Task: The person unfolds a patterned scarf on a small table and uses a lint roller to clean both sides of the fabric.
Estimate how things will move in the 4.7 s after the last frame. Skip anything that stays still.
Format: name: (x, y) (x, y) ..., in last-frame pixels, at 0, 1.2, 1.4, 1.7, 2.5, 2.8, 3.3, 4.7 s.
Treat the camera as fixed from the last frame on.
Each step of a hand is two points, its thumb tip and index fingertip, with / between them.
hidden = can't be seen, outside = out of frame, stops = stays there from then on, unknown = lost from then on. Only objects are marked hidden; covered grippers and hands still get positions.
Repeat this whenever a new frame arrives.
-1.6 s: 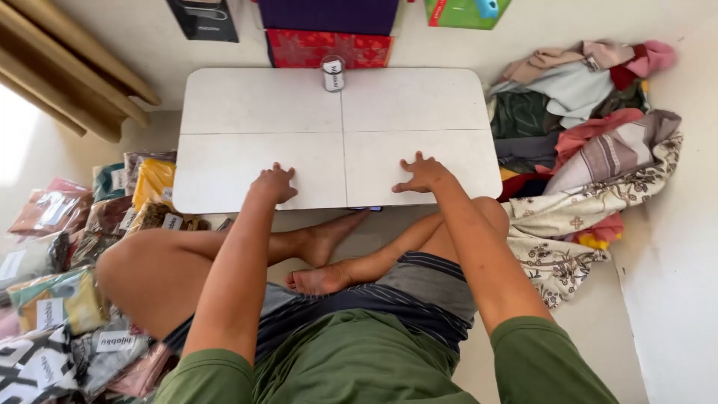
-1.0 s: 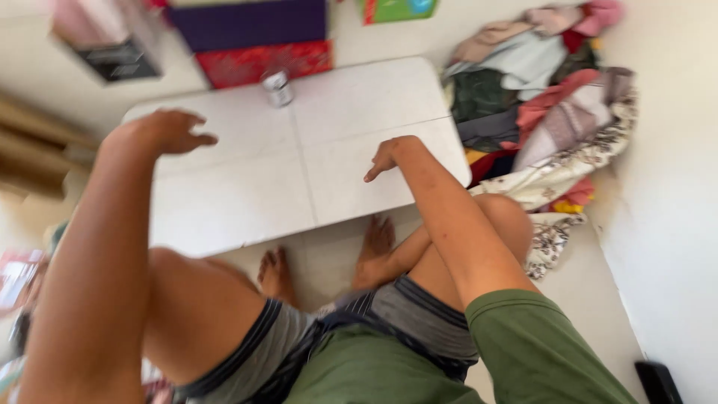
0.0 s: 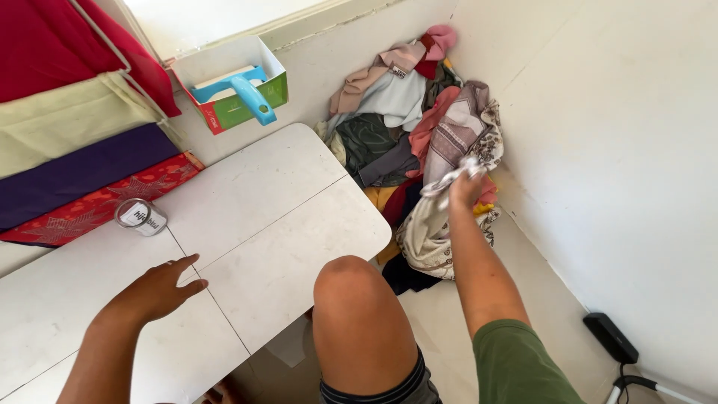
cream scarf with brown floral pattern: (435, 219) outside (84, 382) (112, 358) (111, 372) outside outside outside
left hand: (205, 281)/(195, 260) (143, 290)/(125, 271) (102, 272)/(109, 268) (84, 289)/(55, 255) (109, 279)/(109, 264) (101, 279)/(108, 276) (143, 293)/(142, 294) (140, 317)/(143, 310)
right hand: (467, 173)/(468, 173) (194, 219)/(191, 223) (234, 277)/(211, 236) (216, 213)/(232, 218) (248, 229)/(249, 218) (213, 254)/(188, 186) (148, 227)/(141, 232) (224, 176)/(219, 183)

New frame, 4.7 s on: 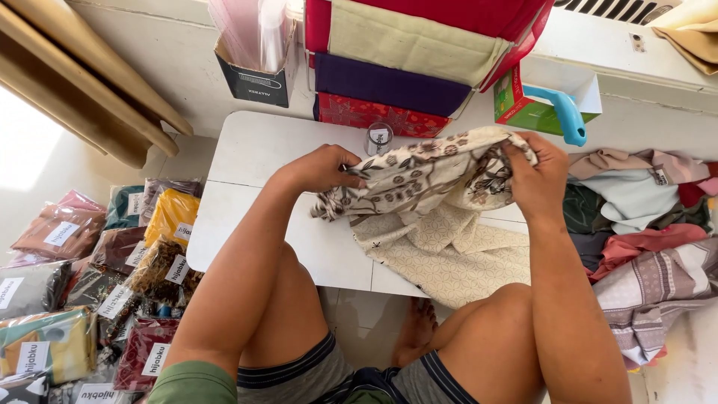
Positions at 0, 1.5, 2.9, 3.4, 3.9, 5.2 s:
cream scarf with brown floral pattern: (432, 213) (422, 221) (430, 227) (445, 223) (451, 219) (372, 232)
left hand: (358, 186)/(359, 183) (389, 159)/(390, 151) (426, 164)/(414, 141) (399, 197)/(400, 189) (380, 192)/(379, 192) (403, 186)/(396, 190)
right hand: (506, 145)/(499, 146) (432, 184)/(428, 174) (419, 172)/(423, 173) (507, 142)/(502, 144) (626, 134)/(629, 135) (425, 198)/(431, 196)

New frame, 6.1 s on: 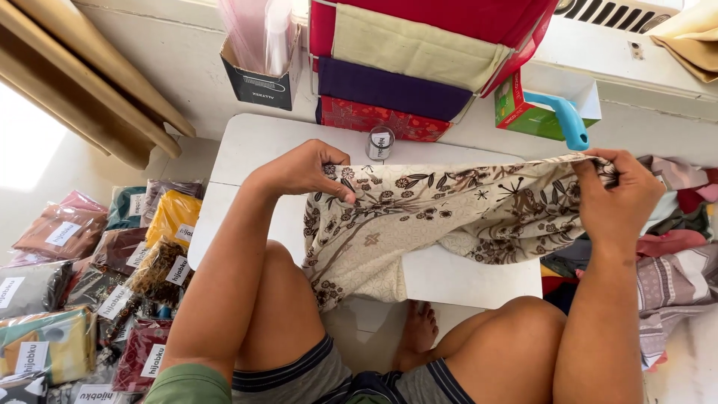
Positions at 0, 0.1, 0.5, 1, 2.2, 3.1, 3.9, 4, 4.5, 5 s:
cream scarf with brown floral pattern: (415, 219) (414, 217) (406, 212) (377, 245) (408, 213) (408, 230) (398, 234) (394, 232) stops
left hand: (353, 203)/(345, 194) (347, 193)/(328, 188) (342, 152)/(334, 166) (411, 201)/(420, 198) (344, 151)/(337, 151) (400, 189)/(395, 187) (410, 179)/(409, 151) (407, 191)/(408, 154) (403, 160)/(395, 174) (404, 166)/(398, 158)
right hand: (579, 162)/(587, 152) (577, 169)/(583, 159) (550, 185)/(551, 177) (416, 212)/(414, 199) (506, 194)/(501, 191) (453, 204)/(458, 143) (423, 181)/(427, 180) (424, 178)/(429, 177) (425, 172)/(425, 173) (423, 184)/(430, 172)

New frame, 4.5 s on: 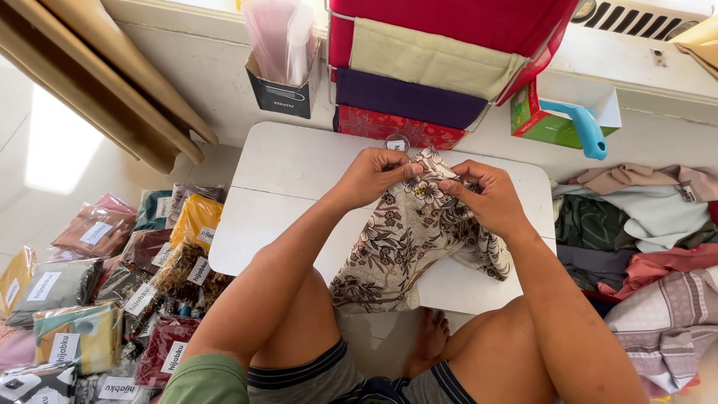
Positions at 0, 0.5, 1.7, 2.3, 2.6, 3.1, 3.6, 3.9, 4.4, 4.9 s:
cream scarf with brown floral pattern: (409, 233) (408, 236) (406, 229) (407, 230) (407, 230) (406, 231) (403, 229) (405, 233) (404, 251) (413, 238)
left hand: (419, 168)/(411, 182) (420, 175)/(414, 166) (404, 149)/(403, 150) (394, 136)/(396, 145) (397, 140)/(395, 144) (396, 144)/(388, 146) (393, 142)/(386, 142) (396, 157)/(392, 154) (439, 206)/(433, 205) (418, 176)/(415, 174)
right hand: (441, 181)/(441, 182) (438, 192)/(446, 181) (437, 196)/(441, 196) (444, 183)/(439, 190) (451, 180)/(444, 186) (449, 183)/(444, 189) (450, 182)/(443, 187) (449, 187)/(474, 135) (447, 192)/(473, 135) (452, 184)/(451, 183)

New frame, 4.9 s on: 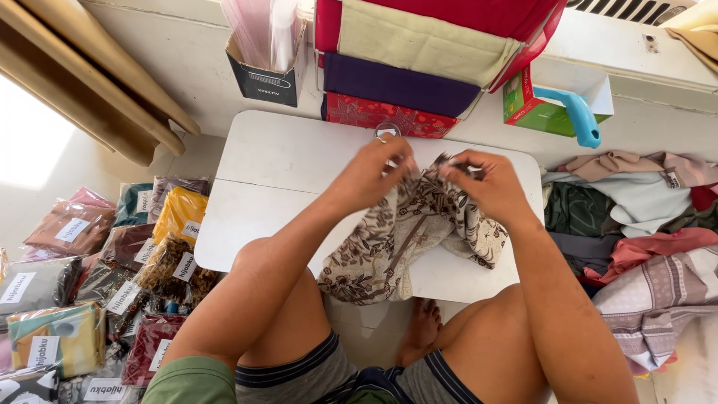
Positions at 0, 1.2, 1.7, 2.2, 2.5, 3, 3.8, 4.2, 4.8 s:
cream scarf with brown floral pattern: (406, 227) (377, 204) (389, 225) (386, 223) (387, 224) (390, 226) (390, 225) (393, 224) (330, 203)
left hand: (411, 163)/(407, 162) (143, 99)/(157, 89) (385, 162)/(380, 162) (396, 175)/(391, 174) (387, 155)/(384, 158) (401, 173)/(397, 173) (395, 176)/(392, 172) (390, 193)/(386, 183) (190, 90)/(194, 87)
right hand: (445, 171)/(443, 170) outside/(717, 162) (431, 183)/(432, 176) (408, 180)/(407, 180) (424, 167)/(421, 167) (413, 177)/(410, 175) (411, 192)/(400, 171) (419, 162)/(387, 180) (448, 198)/(443, 201)

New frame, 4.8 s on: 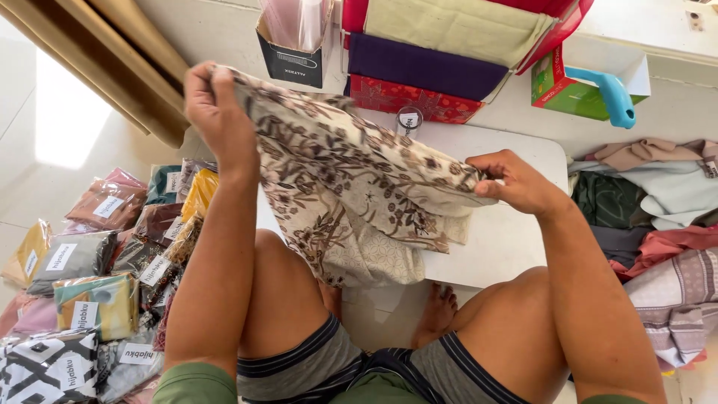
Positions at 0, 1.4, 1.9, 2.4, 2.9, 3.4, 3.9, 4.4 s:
cream scarf with brown floral pattern: (353, 191) (380, 224) (367, 203) (373, 202) (385, 191) (375, 194) (380, 188) (367, 206)
left hand: (222, 72)/(226, 69) (238, 75)/(244, 78) (213, 72)/(219, 71) (214, 65)/(218, 64) (210, 68)/(217, 70) (206, 71)/(213, 73) (212, 70)/(217, 69) (214, 71)/(220, 71)
right hand: (475, 191)/(469, 194) (462, 246)/(459, 238) (524, 256)/(508, 205) (531, 224)/(513, 209) (561, 200)/(543, 192) (518, 221)/(524, 214) (542, 200)/(551, 188) (524, 303)/(552, 264)

